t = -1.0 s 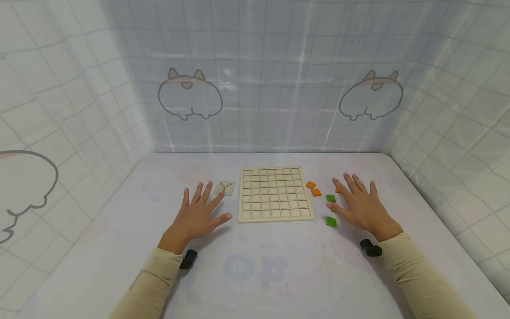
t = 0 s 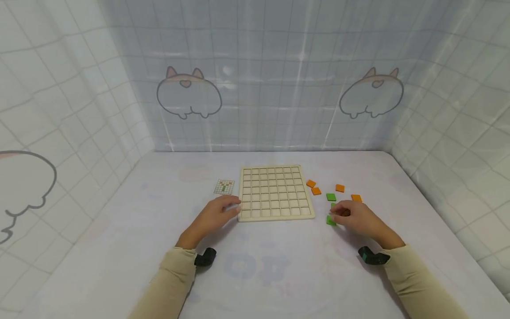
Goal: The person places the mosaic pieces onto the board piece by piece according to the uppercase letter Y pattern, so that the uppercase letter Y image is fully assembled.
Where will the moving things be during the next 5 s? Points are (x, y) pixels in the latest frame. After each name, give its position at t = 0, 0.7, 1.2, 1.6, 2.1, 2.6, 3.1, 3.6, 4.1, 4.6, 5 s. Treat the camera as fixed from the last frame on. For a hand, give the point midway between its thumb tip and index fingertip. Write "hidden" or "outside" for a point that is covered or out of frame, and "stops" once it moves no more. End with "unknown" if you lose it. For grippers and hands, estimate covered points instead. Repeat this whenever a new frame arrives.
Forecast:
green square mosaic tile: (331, 221) (330, 219) (330, 219) (330, 217) (329, 216) (328, 212) (325, 213) (322, 206) (307, 188) (291, 186) (281, 187)
right hand: (325, 217) (324, 222) (323, 221) (321, 219) (320, 218) (319, 214) (317, 214) (314, 206) (300, 187) (284, 182) (275, 183)

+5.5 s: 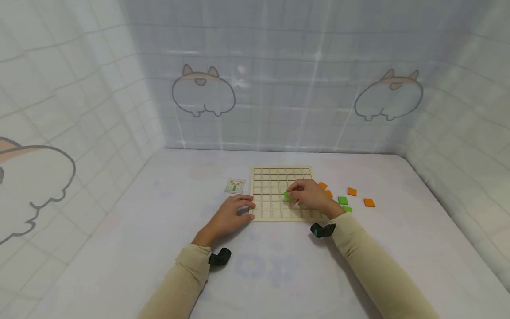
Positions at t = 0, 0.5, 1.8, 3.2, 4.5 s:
right hand: (281, 194) (279, 201) (278, 203) (298, 188) (343, 194)

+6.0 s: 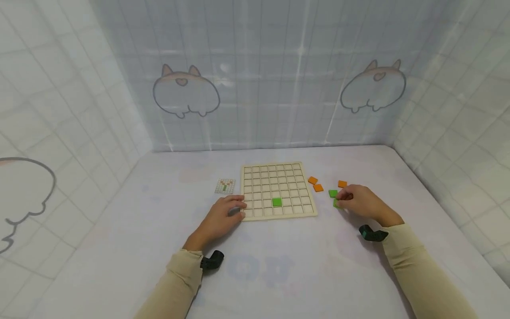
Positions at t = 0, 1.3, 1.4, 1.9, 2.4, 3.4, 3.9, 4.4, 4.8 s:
green square mosaic tile: (337, 203) (328, 200) (325, 198) (308, 190) (287, 186) (278, 193) stops
right hand: (331, 203) (321, 196) (317, 195) (301, 188) (282, 184) (271, 189) stops

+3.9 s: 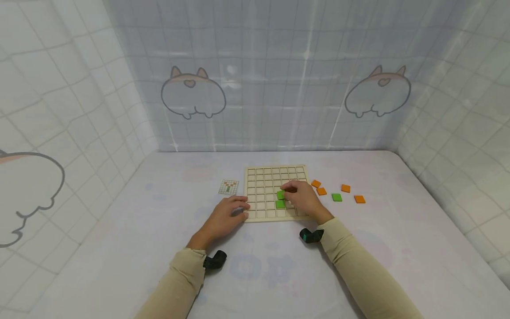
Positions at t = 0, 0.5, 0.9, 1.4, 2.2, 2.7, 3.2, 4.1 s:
right hand: (274, 192) (274, 193) (273, 194) (276, 192) (334, 185) (331, 193) (330, 199) (327, 193)

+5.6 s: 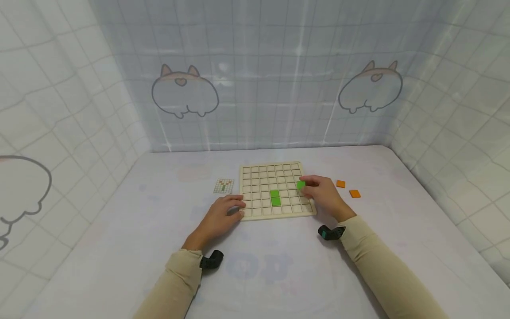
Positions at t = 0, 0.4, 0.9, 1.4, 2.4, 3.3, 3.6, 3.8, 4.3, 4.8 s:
green square mosaic tile: (300, 185) (293, 183) (284, 182) (279, 183) (276, 185) stops
right hand: (294, 185) (287, 182) (277, 182) (271, 182) (271, 183) (269, 185) (269, 186) (269, 185) (289, 177) (314, 179)

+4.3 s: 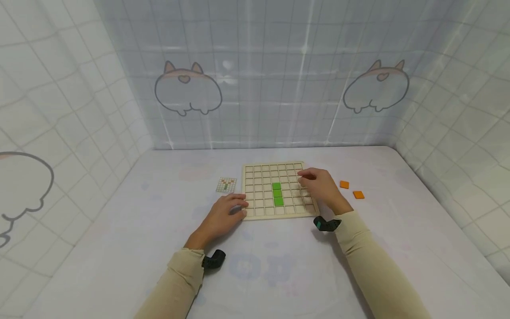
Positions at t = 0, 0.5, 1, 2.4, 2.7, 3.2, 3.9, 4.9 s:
orange square mosaic tile: (320, 188) (320, 188) (319, 188) (317, 183) (310, 182) (298, 178) (291, 176) (288, 176)
right hand: (292, 177) (317, 179) (314, 187) (310, 183) (304, 181) (291, 177) (284, 175) (281, 174)

